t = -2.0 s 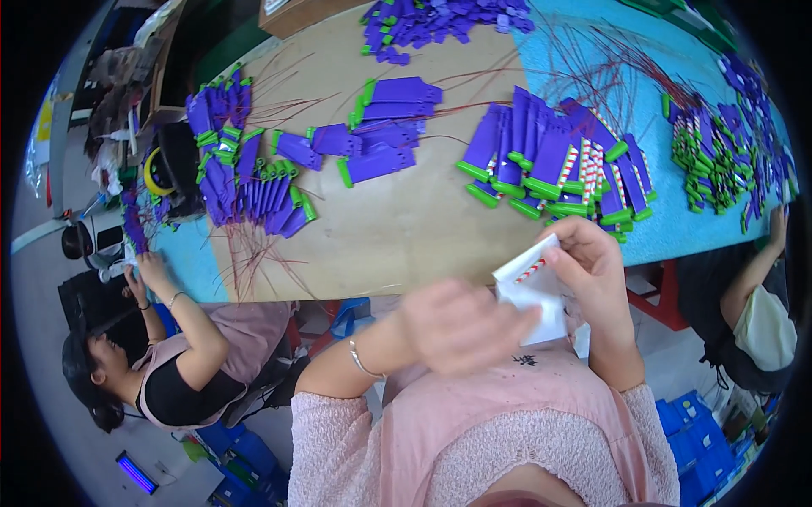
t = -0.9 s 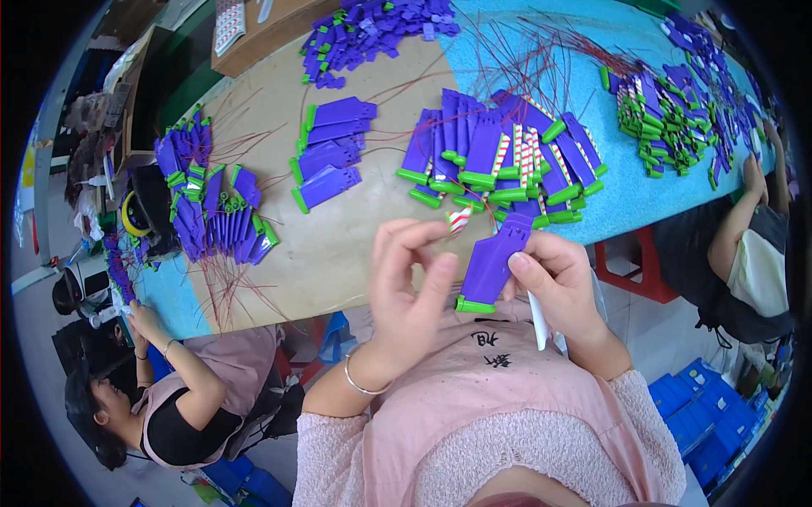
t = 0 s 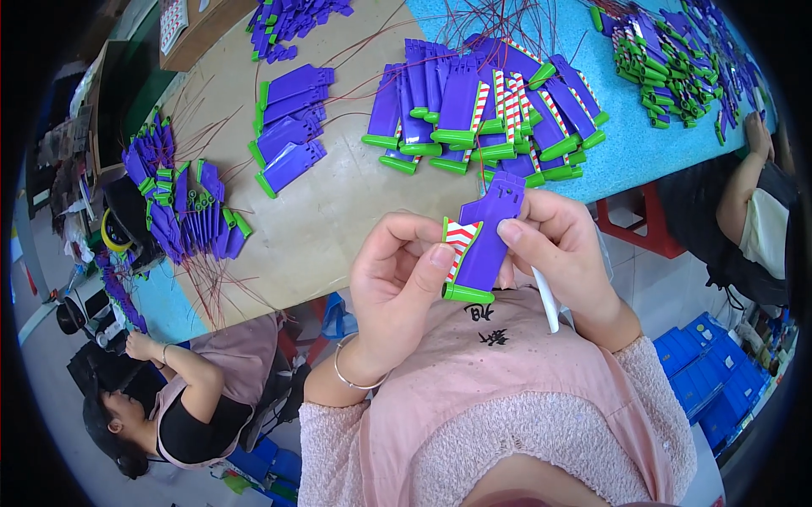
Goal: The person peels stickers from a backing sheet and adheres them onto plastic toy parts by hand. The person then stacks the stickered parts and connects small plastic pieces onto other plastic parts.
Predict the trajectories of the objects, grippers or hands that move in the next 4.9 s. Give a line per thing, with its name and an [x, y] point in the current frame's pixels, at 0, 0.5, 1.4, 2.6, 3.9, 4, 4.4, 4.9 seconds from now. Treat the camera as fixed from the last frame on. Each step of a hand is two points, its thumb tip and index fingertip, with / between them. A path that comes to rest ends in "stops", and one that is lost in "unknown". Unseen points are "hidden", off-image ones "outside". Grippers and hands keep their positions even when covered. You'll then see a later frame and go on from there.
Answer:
white sticker backing sheet: [546, 299] [534, 309] [533, 306] [496, 281] [534, 294] stops
purple toy wing with green tip: [486, 241] [495, 242] [486, 227] [410, 82] stops
purple toy wing with green tip: [292, 166] [292, 166] [292, 166] [292, 166] [483, 231] stops
red and white striped sticker: [458, 245] [456, 238] [483, 257] [425, 90] stops
red and white striped sticker: hidden hidden hidden [448, 235] [421, 223] [428, 223] [453, 240] [452, 233]
left hand: [443, 251]/[437, 233] [456, 249]/[440, 210] [464, 265]/[456, 235] [453, 227]/[447, 202] [417, 226]/[407, 212] [409, 219]/[407, 214] [441, 233]/[435, 217] [444, 242]/[430, 219]
right hand: [499, 227]/[505, 244] [497, 254]/[505, 258] [509, 256]/[513, 237] [482, 219]/[480, 215] [490, 225]/[463, 216] [492, 221]/[464, 215] [487, 222]/[462, 222] [486, 230]/[463, 226]

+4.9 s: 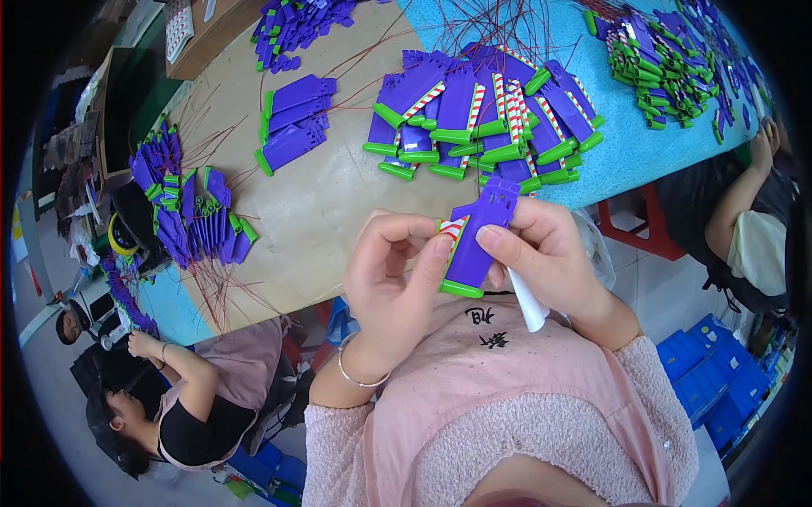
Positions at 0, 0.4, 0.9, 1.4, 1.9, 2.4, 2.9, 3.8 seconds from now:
sheet of striped stickers: hidden hidden hidden [177, 36] [177, 36] [177, 36] [193, 16] [475, 246]
purple toy wing with green tip: [478, 238] [491, 225] [471, 218] [423, 103] [453, 109] [396, 127] stops
red and white striped sticker: [450, 237] [463, 228] [476, 245] hidden hidden hidden hidden hidden
left hand: [443, 246]/[430, 224] [446, 248]/[438, 230] [460, 249]/[448, 218] [439, 133]/[424, 100] [458, 159]/[429, 121] [198, 61]/[181, 47] [208, 21]/[205, 27] [322, 104]/[293, 66]
right hand: [483, 234]/[461, 230] [506, 238]/[484, 216] [491, 240]/[497, 213] [559, 225]/[555, 238] [563, 237]/[558, 234] [418, 235]/[394, 220] [438, 216]/[416, 199] [484, 238]/[475, 211]

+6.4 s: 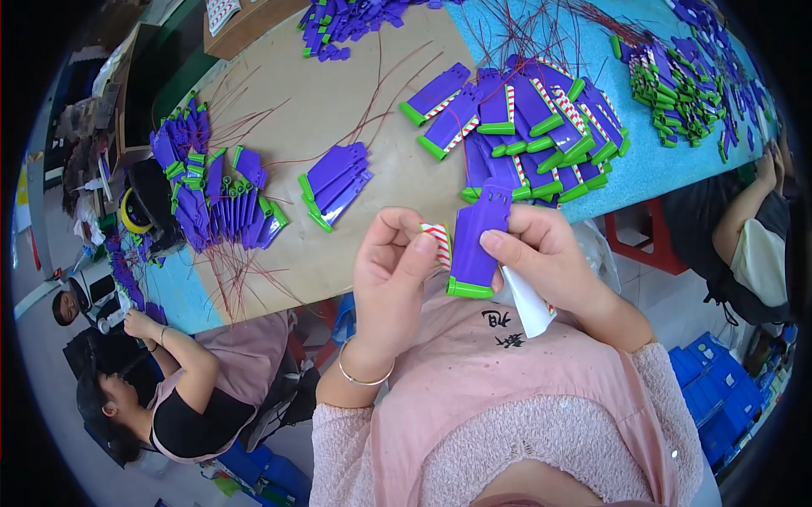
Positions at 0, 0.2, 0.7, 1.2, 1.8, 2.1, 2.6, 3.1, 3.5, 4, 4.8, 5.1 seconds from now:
sheet of striped stickers: [528, 302] [526, 304] [523, 306] [519, 308] [529, 300] [518, 288] [525, 261] [474, 258] [452, 250] [494, 293] [549, 298] [545, 297]
purple toy wing with green tip: [480, 241] [474, 245] [474, 248] [479, 245] [468, 249] [472, 234] [442, 125] stops
purple toy wing with green tip: [327, 169] [327, 169] [327, 169] [327, 169] [327, 169] [327, 169] [327, 169] [327, 169] [327, 169] [326, 167] [498, 238] [495, 236]
red and white striped sticker: [436, 243] [434, 231] [449, 257] [450, 240] [463, 250] [478, 255] [458, 121] [458, 121] hidden hidden hidden hidden
red and white striped sticker: hidden hidden hidden hidden hidden hidden hidden [468, 231] [473, 286] [318, 148] [472, 239] [470, 234]
left hand: [425, 237]/[421, 227] [424, 226]/[416, 219] [442, 248]/[425, 235] [446, 250]/[428, 228] [445, 260]/[427, 244] [461, 259]/[447, 232] [493, 245]/[490, 212] [468, 253]/[455, 237] [442, 279]/[447, 272] [327, 183]/[307, 155] [463, 245]/[450, 228] [462, 239]/[447, 224]
right hand: [483, 238]/[475, 249] [477, 241]/[468, 254] [478, 248]/[463, 253] [479, 257]/[463, 254] [501, 251]/[492, 226] [495, 234]/[492, 207] [516, 202]/[514, 186] [488, 223]/[487, 208] [476, 210]/[471, 218] [471, 228]/[454, 232] [502, 226]/[487, 232] [497, 224]/[487, 232]

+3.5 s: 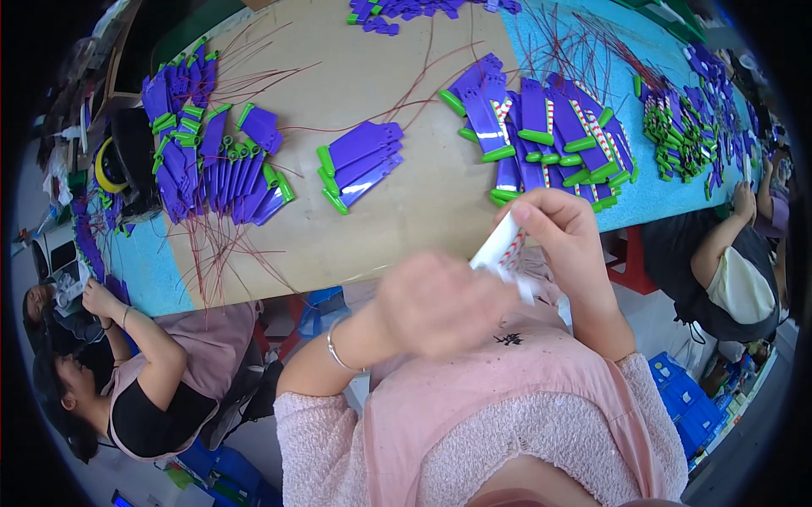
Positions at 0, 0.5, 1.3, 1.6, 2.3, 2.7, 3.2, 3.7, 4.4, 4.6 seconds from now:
sheet of striped stickers: [502, 247] [545, 292] [579, 304] [575, 304] [589, 304] [573, 303] [581, 283] [543, 236] [534, 269] [532, 244]
purple toy wing with green tip: [350, 146] [352, 141] [531, 241] [530, 240] [529, 223] [524, 227] [502, 124] stops
red and white striped sticker: [520, 285] [351, 119] [525, 239] [521, 234] [531, 222] [544, 244] [527, 127] [527, 127] hidden hidden
red and white striped sticker: hidden hidden hidden hidden hidden hidden hidden [552, 221] [539, 252] [374, 128]
left hand: [476, 276]/[488, 269] [354, 159]/[341, 123] [512, 243]/[500, 226] [511, 237]/[496, 221] [500, 237]/[489, 221] [527, 243]/[517, 216] [506, 188]/[505, 153] [523, 225]/[520, 200] [509, 264]/[522, 243] [394, 191]/[385, 141]
right hand: [514, 212]/[505, 219] [512, 228]/[492, 230] [543, 231]/[525, 235] [539, 228]/[524, 234] [574, 230]/[562, 206] [552, 236]/[555, 214] [578, 208]/[568, 195] [549, 223]/[554, 214] [537, 215]/[526, 218] [546, 214]/[544, 227]

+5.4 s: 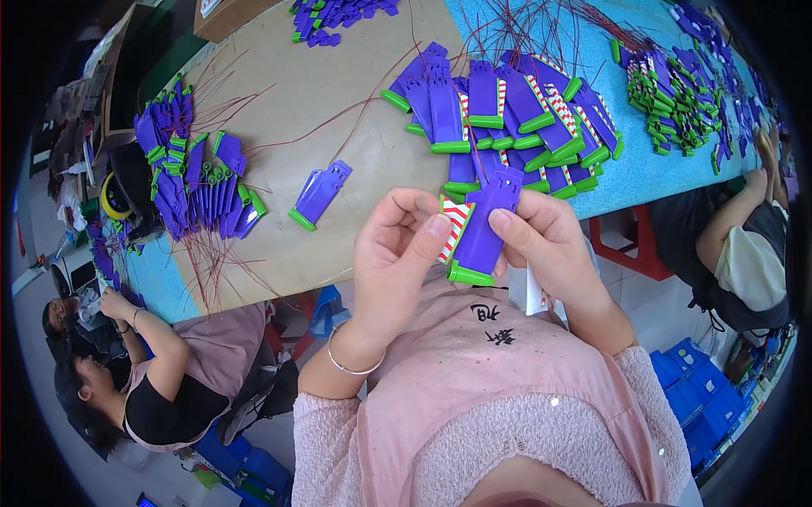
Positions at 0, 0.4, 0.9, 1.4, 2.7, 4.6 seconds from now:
sheet of striped stickers: [535, 292] [533, 291] [517, 297] [535, 292] [496, 239] [519, 287]
purple toy wing with green tip: [485, 231] [483, 226] [488, 224] [479, 229] [437, 117] [437, 117]
purple toy wing with green tip: [321, 194] [321, 194] [321, 194] [321, 194] [321, 194] [479, 234]
red and white striped sticker: [453, 226] [460, 224] [452, 223] [502, 239] [458, 116] [458, 116]
red and white striped sticker: hidden hidden hidden hidden [475, 221] [455, 223]
left hand: [441, 219]/[436, 206] [447, 222]/[436, 209] [466, 226]/[453, 191] [479, 245]/[458, 221] [475, 236]/[465, 221] [446, 238]/[435, 218]
right hand: [494, 215]/[476, 223] [489, 215]/[476, 227] [485, 247]/[470, 243] [496, 239]/[505, 213] [491, 216]/[490, 217] [483, 225]/[474, 237]

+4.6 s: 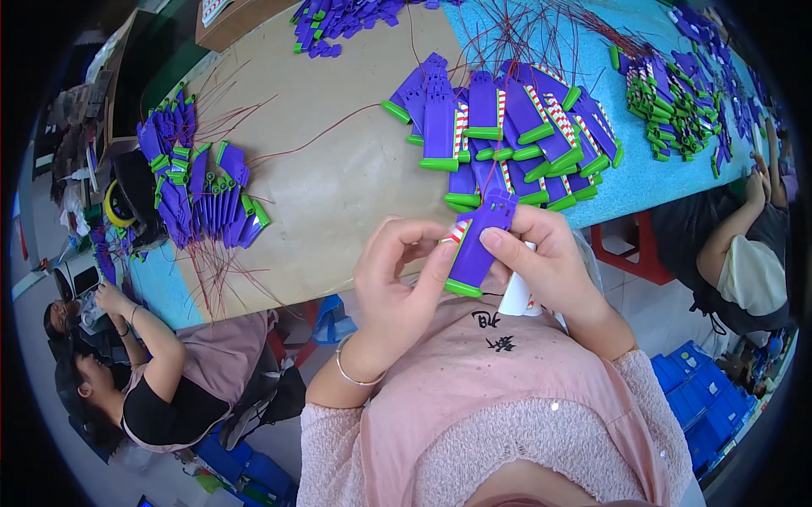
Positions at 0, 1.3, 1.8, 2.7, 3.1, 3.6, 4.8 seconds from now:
sheet of striped stickers: [519, 297] [548, 283] [499, 298] [367, 208] [415, 142] [369, 159] outside
purple toy wing with green tip: [480, 245] [446, 125] stops
red and white striped sticker: [457, 234] [465, 131] hidden hidden hidden hidden hidden
bunch of purple toy wings: [217, 214] [217, 214] [217, 214] [283, 175] [297, 181] [287, 204] [312, 170]
purple toy wing with green tip: [233, 164] [233, 164] [233, 164] [233, 164] [233, 164] [243, 148] hidden
left hand: [447, 249]/[437, 229] [460, 183]/[448, 133] [361, 260]/[356, 240] [327, 238]/[294, 203] [262, 200]/[256, 182] [241, 157]/[239, 144] [331, 189]/[277, 148]
right hand: [484, 236]/[475, 248] [514, 231]/[497, 207] [447, 253]/[433, 247] [294, 201]/[318, 147] [349, 184]/[316, 158] [308, 207]/[285, 193] outside

